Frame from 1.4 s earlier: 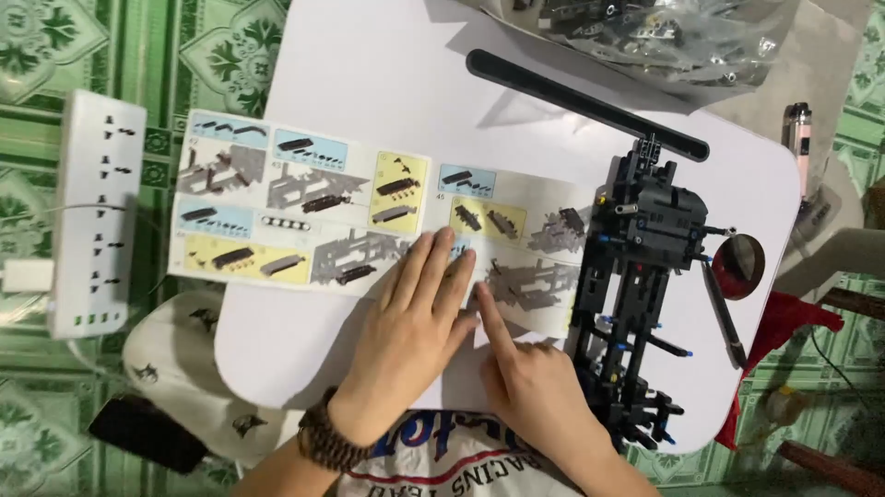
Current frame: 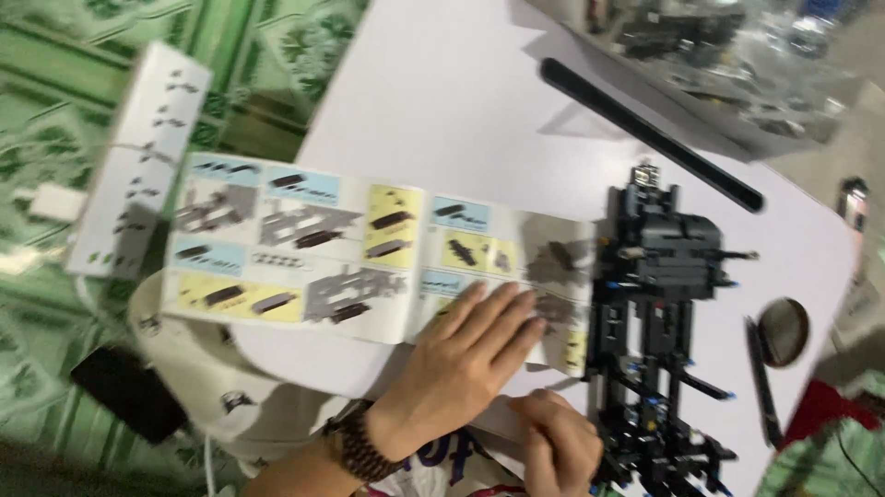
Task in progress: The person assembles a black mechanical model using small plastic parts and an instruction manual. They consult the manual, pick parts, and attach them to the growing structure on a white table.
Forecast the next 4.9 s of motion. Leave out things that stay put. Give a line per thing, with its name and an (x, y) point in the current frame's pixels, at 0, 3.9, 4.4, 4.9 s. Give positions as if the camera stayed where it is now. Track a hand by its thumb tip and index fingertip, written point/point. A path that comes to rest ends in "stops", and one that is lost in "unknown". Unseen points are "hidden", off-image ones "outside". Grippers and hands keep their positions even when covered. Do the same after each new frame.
left hand: (519, 353)/(542, 320) (437, 361)/(445, 308) (429, 382)/(447, 316) (439, 403)/(452, 320)

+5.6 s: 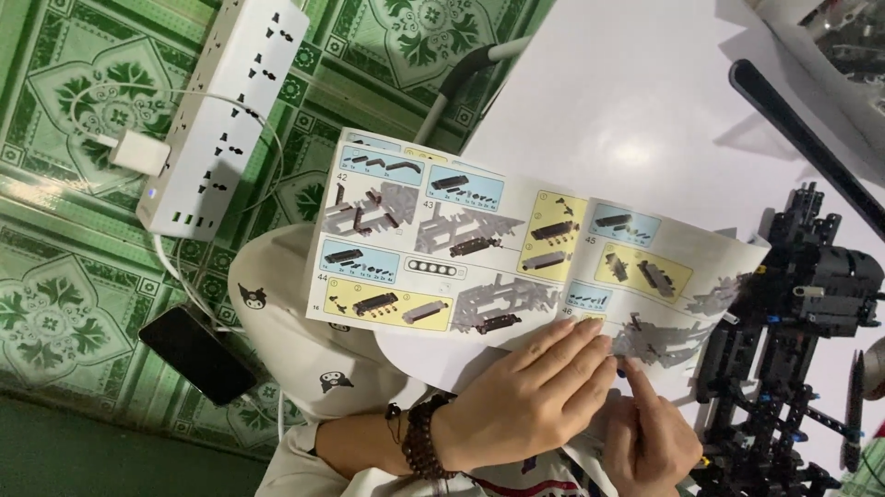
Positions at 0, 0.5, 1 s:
left hand: (602, 392)/(613, 364) (607, 398)/(614, 368) (617, 407)/(624, 374)
right hand: (638, 398)/(632, 363) (629, 402)/(615, 373) (645, 412)/(629, 389)

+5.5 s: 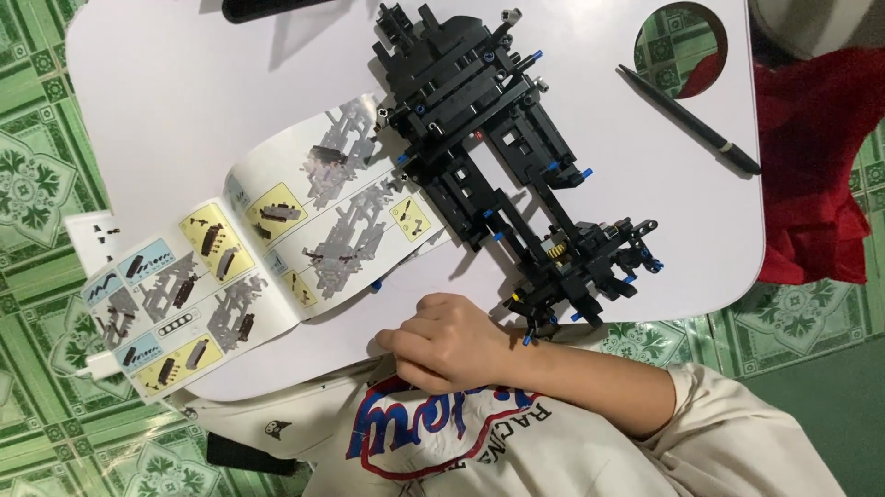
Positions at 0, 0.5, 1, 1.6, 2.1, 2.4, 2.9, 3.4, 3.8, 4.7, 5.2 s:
instruction manual booklet: (263, 255) (243, 269) (225, 272) (252, 273) stops
left hand: (326, 423)/(230, 428) (365, 286)/(331, 254) (203, 358)/(145, 408) (281, 330)/(243, 295) (255, 335)/(216, 303) (243, 338)/(209, 303) (245, 339)/(203, 308) (240, 341)/(202, 308) (242, 338)/(203, 306) (260, 337)/(225, 299) (362, 106)/(390, 70)
right hand: (395, 353)/(380, 346) (397, 365)/(379, 357) (396, 356)/(372, 354) (383, 360)/(363, 358) (377, 339)/(359, 342) (368, 338)/(353, 342) (385, 332)/(368, 335) (380, 331)/(366, 336) (377, 334)/(365, 340) (408, 370)/(387, 373) (519, 345)/(478, 343)

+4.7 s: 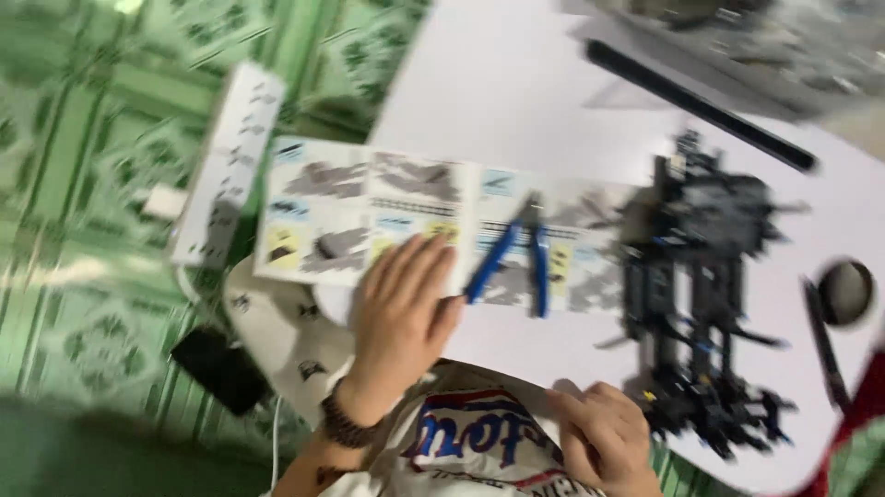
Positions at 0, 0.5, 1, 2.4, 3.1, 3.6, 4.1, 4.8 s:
black brick-built car chassis: (698, 290) (698, 290) (720, 297) (721, 324) (682, 357) (700, 295) (742, 301) (704, 281)
left hand: (465, 298)/(455, 247) (688, 192)/(719, 182) (761, 195)/(761, 192) (744, 231)/(735, 229) (648, 327)/(658, 284) (754, 212)/(740, 173) (798, 183)/(808, 153) (703, 242)/(697, 235)
right hand: (581, 407)/(550, 396) (662, 441)/(632, 419) (653, 422)/(629, 402) (673, 398)/(655, 382) (677, 416)/(649, 406) (648, 451)/(624, 453) outside (780, 229)/(781, 215)

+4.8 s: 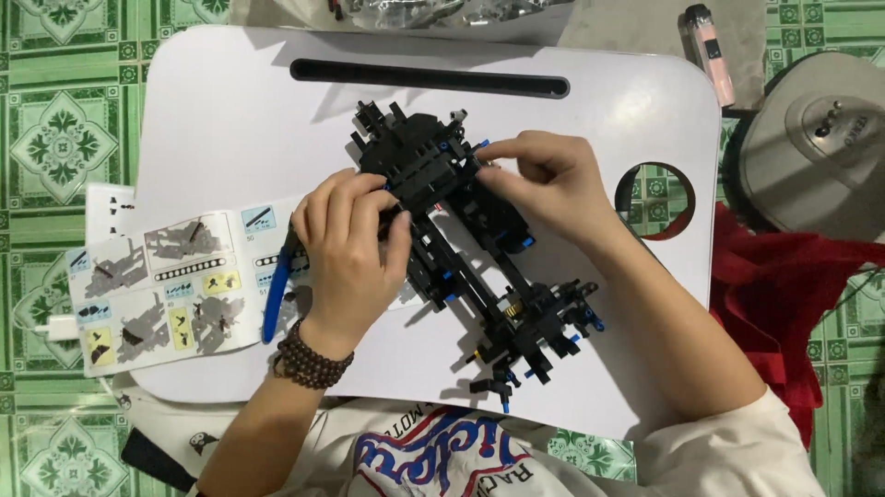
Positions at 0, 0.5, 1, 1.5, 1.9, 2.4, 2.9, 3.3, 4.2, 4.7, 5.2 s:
black brick-built car chassis: (467, 242) (464, 232) (460, 219) (454, 209) (443, 200) (434, 211) (420, 217) (427, 216) (448, 215) (450, 210) (436, 203)
left hand: (410, 210)/(396, 207) (409, 204)/(395, 200) (408, 203)/(394, 192) (378, 209)/(346, 152) (392, 217)/(359, 164) (363, 199)/(350, 163) (378, 212)/(325, 148) (378, 191)/(351, 124) (386, 193)/(378, 157) (390, 191)/(373, 153) (387, 188)/(363, 137)
right hand: (483, 171)/(478, 157) (448, 185)/(431, 161) (448, 166)/(430, 151) (465, 183)/(455, 155) (541, 159)/(538, 140) (388, 210)/(379, 184) (416, 177)/(410, 168) (415, 192)/(406, 168) (404, 200)/(400, 186) (412, 189)/(404, 186) (415, 219)/(414, 204)

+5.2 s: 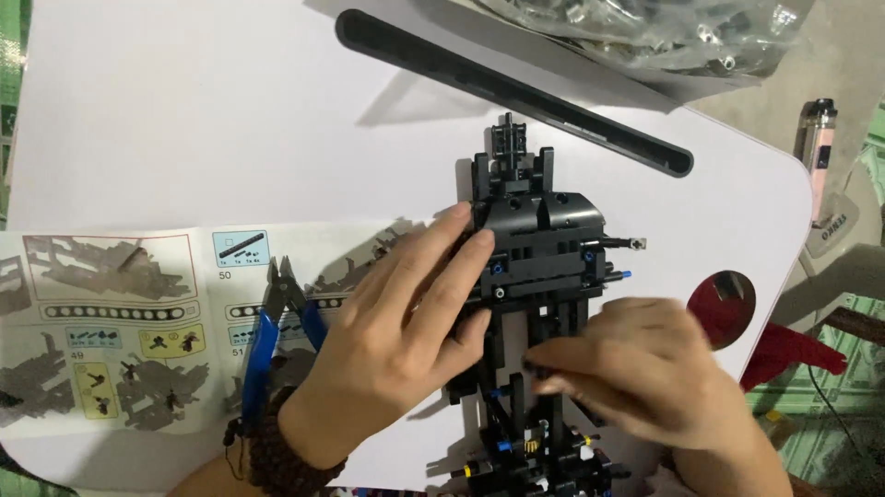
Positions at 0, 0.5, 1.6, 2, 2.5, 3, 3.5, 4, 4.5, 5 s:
black brick-built car chassis: (532, 318) (541, 343) (574, 383) (570, 372) (575, 375) (600, 390) (558, 370) (563, 371) (602, 418) (579, 392)
small black plastic beam piece: (536, 370) (573, 356) (594, 331) (593, 331) (593, 331) (593, 331) (570, 330) (581, 332) hidden hidden
left hand: (486, 301)/(484, 239) (490, 310)/(506, 281) (586, 321)/(593, 325) (573, 328)/(583, 322) (553, 325)/(566, 350) (536, 355)/(565, 356) (539, 358)/(556, 354) (562, 409)/(566, 396) (530, 404)/(529, 346) (516, 319)/(547, 312)
right hand: (538, 382)/(534, 352) (556, 376)/(549, 339) (599, 348)/(594, 317) (593, 309)/(602, 307) (626, 314)/(600, 302) (607, 343)/(619, 345) (567, 328)/(570, 323) (584, 338)/(590, 329) (592, 326)/(615, 325) (570, 316)/(576, 305)

